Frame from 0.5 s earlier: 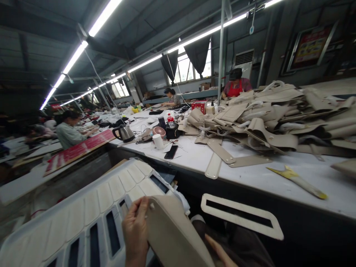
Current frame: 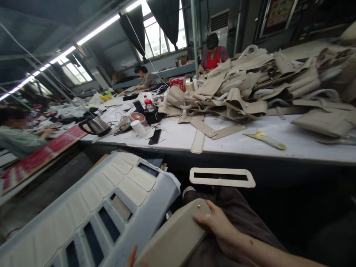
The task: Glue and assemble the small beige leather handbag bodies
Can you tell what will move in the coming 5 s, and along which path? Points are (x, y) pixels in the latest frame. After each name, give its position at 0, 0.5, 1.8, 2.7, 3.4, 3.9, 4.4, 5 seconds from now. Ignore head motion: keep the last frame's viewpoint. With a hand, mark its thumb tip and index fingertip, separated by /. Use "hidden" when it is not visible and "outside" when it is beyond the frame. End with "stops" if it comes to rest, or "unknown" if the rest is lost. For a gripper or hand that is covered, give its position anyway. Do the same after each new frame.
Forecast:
stack of beige studded leather panels: (174, 237) (173, 215) (179, 216) (173, 212) (177, 217) (175, 215) (178, 215) (178, 215)
right hand: (196, 213)/(197, 203) (170, 204)/(175, 200) (180, 193)/(172, 181) (180, 231)/(179, 235) (180, 259)/(177, 261) (182, 204)/(185, 207) (181, 201)/(185, 205) (177, 200)/(182, 198)

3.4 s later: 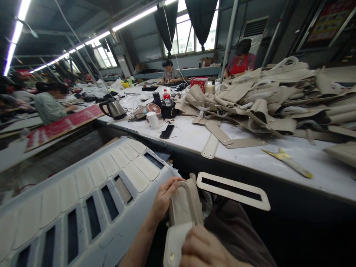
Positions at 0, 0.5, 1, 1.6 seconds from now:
left hand: (177, 181)/(184, 183) (158, 182)/(177, 179) (175, 181)/(178, 181) (178, 182)/(179, 183)
right hand: (185, 265)/(180, 266) (189, 206)/(192, 211) (188, 203)/(193, 209) (184, 201)/(189, 200)

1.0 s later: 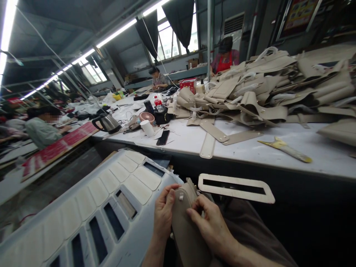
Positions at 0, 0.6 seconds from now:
right hand: (190, 209)/(195, 215) (185, 208)/(191, 206)

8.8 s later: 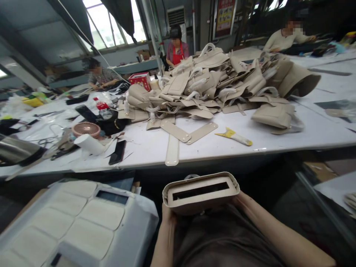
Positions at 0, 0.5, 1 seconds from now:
cream slotted oval frame: hidden (206, 185) (197, 192)
small beige leather handbag body: hidden (206, 184) (198, 199)

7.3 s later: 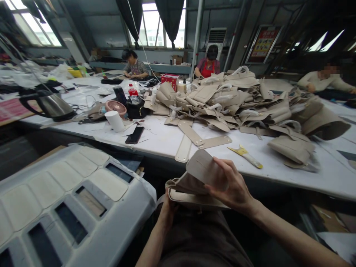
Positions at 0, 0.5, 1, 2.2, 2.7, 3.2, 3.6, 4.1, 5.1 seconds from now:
small beige leather handbag body: hidden (198, 203) (195, 203) (200, 201) (201, 195) (203, 197) (206, 196) (207, 195) (202, 198)
cream oblong base panel: (207, 171) (209, 185) (198, 188) (204, 189) (205, 188) (206, 188) (208, 189) (210, 189) (205, 192)
right hand: (209, 184)/(215, 159) (204, 191)/(197, 173) (198, 199)/(188, 180) (191, 197)/(182, 195) (194, 197)/(180, 194) (193, 195)/(180, 192) (193, 196)/(181, 191) (192, 195)/(180, 187) (227, 185)/(222, 191)

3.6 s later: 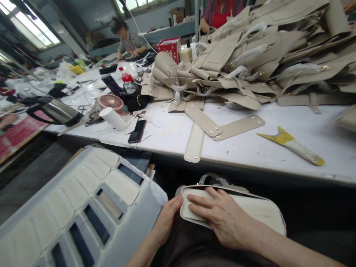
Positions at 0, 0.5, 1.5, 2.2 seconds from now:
small beige leather handbag body: (228, 215) (230, 212) (226, 217) (220, 213)
cream oblong base panel: (231, 211) (234, 209) (226, 210) (219, 208)
left hand: (183, 198)/(191, 195) (186, 195)/(189, 187) (221, 215)/(247, 220) (274, 227)/(274, 229)
right hand: (209, 219)/(192, 211) (209, 217)/(191, 206) (260, 196)/(252, 202) (265, 203)/(258, 211)

